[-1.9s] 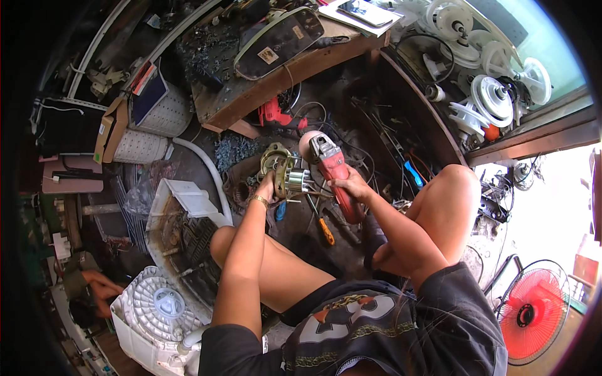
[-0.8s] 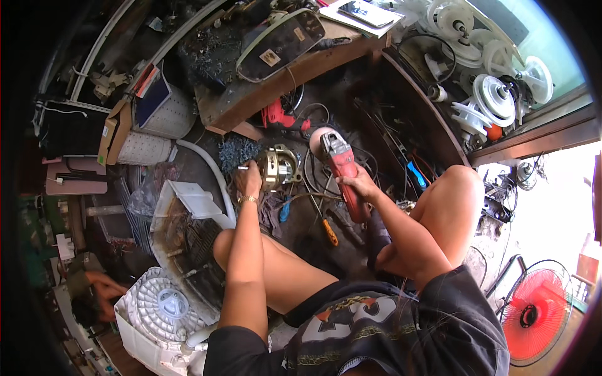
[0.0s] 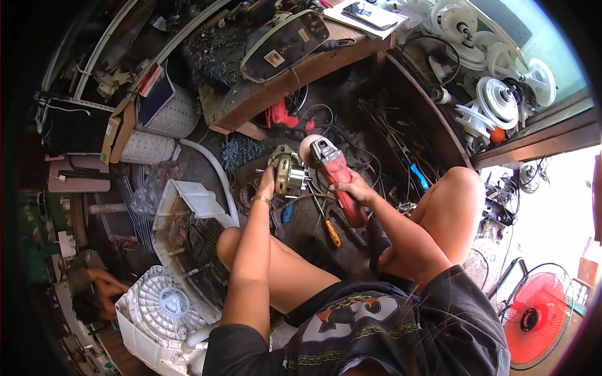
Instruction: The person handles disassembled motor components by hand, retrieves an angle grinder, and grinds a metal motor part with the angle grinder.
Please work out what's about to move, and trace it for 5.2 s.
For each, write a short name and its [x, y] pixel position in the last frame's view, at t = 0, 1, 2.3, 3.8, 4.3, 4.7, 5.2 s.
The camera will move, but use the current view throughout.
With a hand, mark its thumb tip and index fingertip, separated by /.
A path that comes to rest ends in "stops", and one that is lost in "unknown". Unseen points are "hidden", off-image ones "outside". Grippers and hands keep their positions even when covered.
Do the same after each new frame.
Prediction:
red angle grinder: [336, 175] [338, 168] [356, 148] [388, 147] [372, 144] [351, 158] [335, 174]
motor rotor with brass end cover: [290, 175] [289, 176] [295, 179] [317, 181] [301, 192] [276, 180] [289, 170]
left hand: [270, 165]/[282, 167] [270, 165]/[281, 167] [292, 176]/[304, 169] [325, 177]/[316, 179] [295, 187]/[295, 197] [258, 177]/[263, 184] [266, 164]/[272, 169]
right hand: [332, 189]/[331, 170] [334, 180]/[333, 164] [347, 163]/[350, 149] [381, 156]/[385, 144] [364, 158]/[368, 144] [348, 171]/[349, 154] [330, 186]/[329, 170]

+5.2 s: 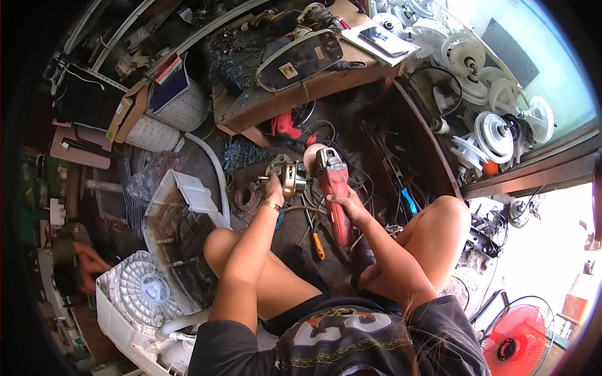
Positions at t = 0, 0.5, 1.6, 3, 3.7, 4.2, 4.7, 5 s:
red angle grinder: [335, 188] [339, 185] [340, 185] [339, 189] [344, 190] [348, 183] [362, 175] [378, 173]
motor rotor with brass end cover: [293, 179] [301, 179] [302, 181] [296, 188] [281, 179] [265, 171] [287, 179] [320, 203]
left hand: [272, 169]/[277, 175] [282, 168]/[286, 173] [285, 170]/[290, 172] [285, 175]/[293, 178] [272, 163]/[267, 166] [254, 159]/[251, 156] [263, 168]/[265, 174] [298, 195]/[307, 194]
right hand: [328, 198]/[330, 184] [331, 194]/[333, 182] [333, 195]/[336, 182] [333, 201]/[335, 186] [336, 198]/[339, 182] [338, 192]/[342, 179] [347, 184]/[351, 174] [357, 177]/[363, 166]

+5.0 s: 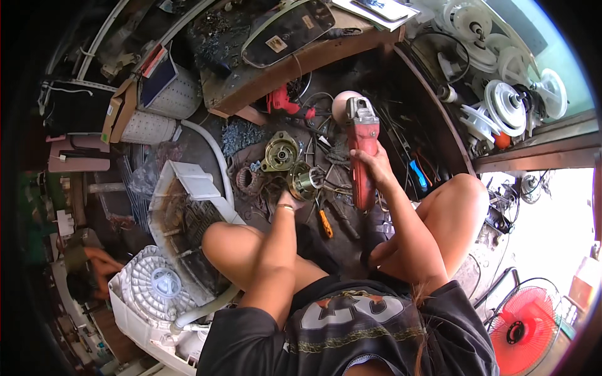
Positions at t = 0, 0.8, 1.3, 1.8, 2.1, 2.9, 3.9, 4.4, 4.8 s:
red angle grinder: [364, 143] [347, 141] [343, 144] [340, 151] [328, 161] [311, 165] stops
motor rotor with brass end cover: [304, 180] [287, 198] [285, 201] [283, 199] [271, 184] [267, 159] [264, 161] stops
left hand: [279, 175]/[288, 172] [300, 197]/[275, 183] [289, 205]/[278, 195] [263, 191]/[266, 195] [246, 182]/[253, 188] [240, 154]/[247, 162] stops
right hand: [341, 151]/[346, 136] [338, 150]/[343, 138] [333, 153]/[337, 140] [331, 161]/[334, 147] [319, 172]/[320, 159] [304, 178]/[303, 160] [309, 174]/[308, 157] stops

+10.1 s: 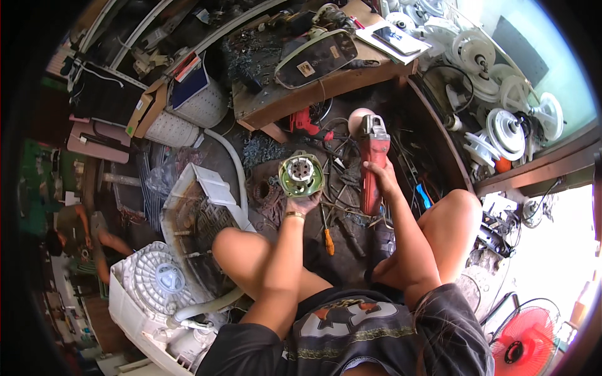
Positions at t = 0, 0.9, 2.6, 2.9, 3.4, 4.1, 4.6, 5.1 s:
red angle grinder: [373, 158] [371, 165] [370, 162] [369, 163] [367, 164] [363, 165] [330, 171] [256, 173]
motor rotor with brass end cover: [301, 175] [296, 176] [305, 219] stops
left hand: [291, 175]/[306, 169] [269, 166]/[288, 159] [315, 211]/[310, 209] [354, 226]/[352, 223] [360, 224]/[352, 222] [345, 226]/[338, 216] [337, 211]/[330, 192] [274, 203]/[273, 191]
right hand: [364, 167]/[366, 156] [361, 174]/[364, 161] [360, 165]/[363, 156] [359, 165]/[363, 156] [355, 169]/[362, 157] [349, 173]/[355, 160] [329, 188]/[344, 171] [468, 210]/[460, 207]

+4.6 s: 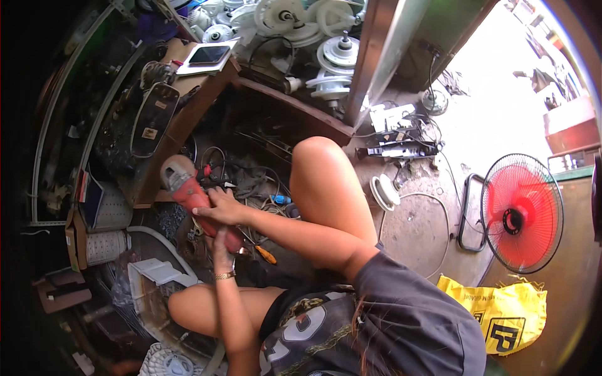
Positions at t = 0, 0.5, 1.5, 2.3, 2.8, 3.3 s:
red angle grinder: [198, 201] [152, 240] [167, 228] [157, 243] stops
left hand: [225, 227]/[216, 216] [175, 253]/[174, 245] [188, 244]/[182, 237] [177, 252]/[170, 241] [183, 251]/[177, 241] [178, 249]/[174, 241]
right hand: [197, 215]/[208, 193] [331, 144]/[324, 146] [295, 195]/[297, 193] [283, 191]/[282, 189] [281, 194]/[278, 192] [281, 203]/[276, 200]

